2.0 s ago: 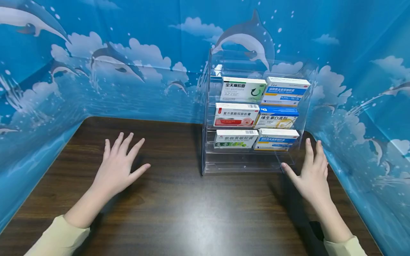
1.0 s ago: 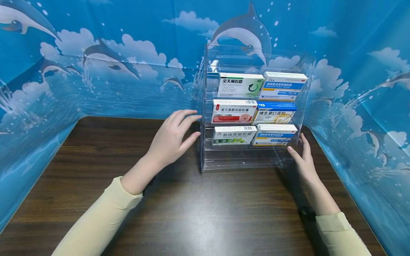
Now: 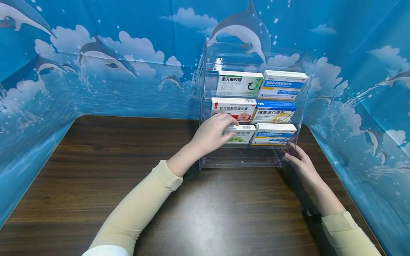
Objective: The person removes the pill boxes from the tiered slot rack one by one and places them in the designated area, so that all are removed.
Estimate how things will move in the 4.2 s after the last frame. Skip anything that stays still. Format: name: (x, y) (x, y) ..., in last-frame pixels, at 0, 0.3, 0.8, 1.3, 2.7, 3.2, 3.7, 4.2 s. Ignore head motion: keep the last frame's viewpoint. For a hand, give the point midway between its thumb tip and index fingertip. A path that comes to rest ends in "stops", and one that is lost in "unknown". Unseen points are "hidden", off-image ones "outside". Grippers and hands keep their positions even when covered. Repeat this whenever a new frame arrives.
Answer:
white and green pill box: (233, 134) (233, 134) (233, 135) (235, 134) (185, 139) (172, 142) (171, 137) (172, 135)
left hand: (232, 130) (231, 128) (230, 130) (232, 128) (175, 127) (162, 131) (163, 126) (165, 125)

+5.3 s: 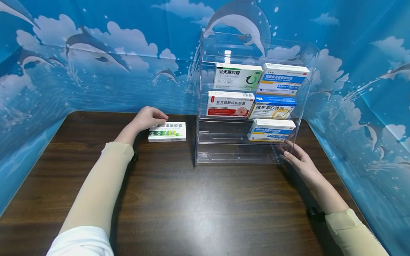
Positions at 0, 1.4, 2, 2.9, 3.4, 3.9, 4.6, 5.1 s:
left hand: (162, 119) (190, 110) (225, 118) (251, 121) (255, 121) (254, 122) stops

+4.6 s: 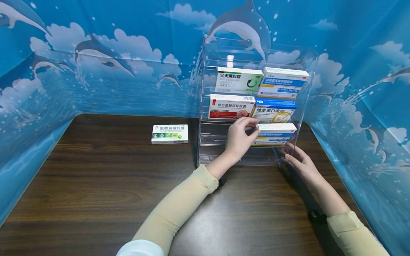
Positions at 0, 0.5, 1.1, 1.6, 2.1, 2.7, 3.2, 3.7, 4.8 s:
white pill box with blue and yellow stripes: (274, 134) (274, 135) (264, 131) (258, 124) (238, 127) (176, 128) (139, 134) (128, 135) (133, 134)
left hand: (255, 125) (256, 127) (251, 120) (238, 111) (211, 109) (148, 111) (114, 120) (106, 123) (112, 125)

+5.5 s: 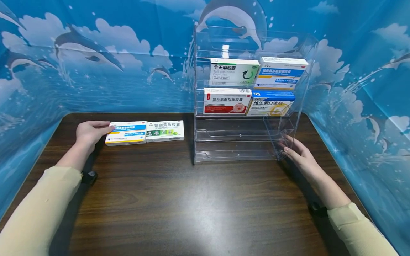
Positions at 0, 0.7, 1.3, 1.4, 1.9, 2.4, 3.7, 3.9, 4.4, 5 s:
left hand: (104, 124) (104, 122) (117, 101) (122, 98) (152, 85) (198, 79) (260, 88) (262, 90) (264, 95) (265, 96)

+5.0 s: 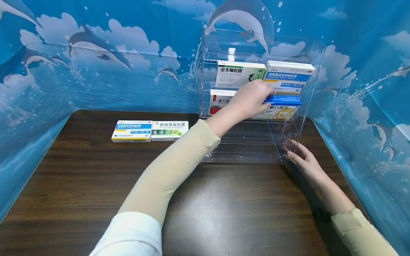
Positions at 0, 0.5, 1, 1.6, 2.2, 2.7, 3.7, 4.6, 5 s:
blue-topped vitamin D box: (277, 107) (277, 107) (277, 107) (290, 93) (285, 83) (244, 92) (166, 128) (167, 149) (169, 151)
left hand: (270, 99) (271, 100) (271, 99) (281, 84) (271, 71) (229, 80) (147, 116) (152, 140) (155, 141)

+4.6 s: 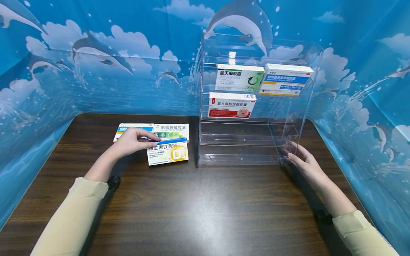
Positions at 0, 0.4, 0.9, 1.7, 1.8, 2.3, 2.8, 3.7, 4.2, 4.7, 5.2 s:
left hand: (153, 142) (156, 143) (158, 146) (156, 157) (156, 158) (157, 154) (157, 152) (163, 131) (186, 108) (217, 93) (235, 95)

